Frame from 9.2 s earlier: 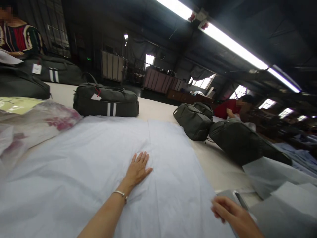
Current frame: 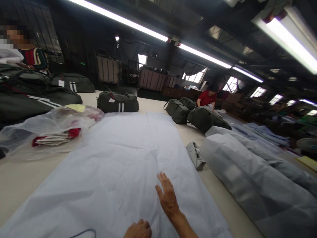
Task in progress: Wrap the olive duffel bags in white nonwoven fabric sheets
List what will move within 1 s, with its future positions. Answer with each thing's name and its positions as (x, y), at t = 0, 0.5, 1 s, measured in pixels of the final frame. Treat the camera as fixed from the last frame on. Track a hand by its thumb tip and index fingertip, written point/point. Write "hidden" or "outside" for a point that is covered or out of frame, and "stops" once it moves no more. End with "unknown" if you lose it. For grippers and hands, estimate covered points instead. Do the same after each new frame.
right hand: (157, 186)/(157, 176) (146, 160)/(148, 152) (152, 160)/(153, 152)

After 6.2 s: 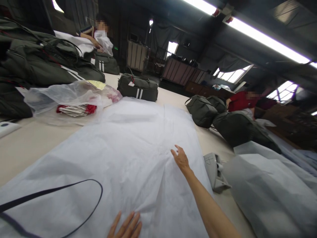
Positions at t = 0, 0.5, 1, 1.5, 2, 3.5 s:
white nonwoven fabric sheet: (134, 155) (134, 155) (134, 155) (134, 155) (134, 155) (108, 222)
right hand: (170, 152)/(174, 147) (160, 167)/(165, 157) (160, 161)/(165, 152) (153, 184)/(158, 170) outside outside

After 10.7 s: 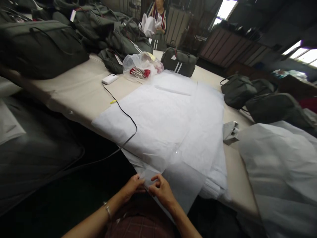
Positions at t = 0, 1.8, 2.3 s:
white nonwoven fabric sheet: (166, 126) (164, 118) (164, 118)
left hand: (147, 179)/(148, 177) (156, 164)/(159, 158) (146, 138)/(149, 128)

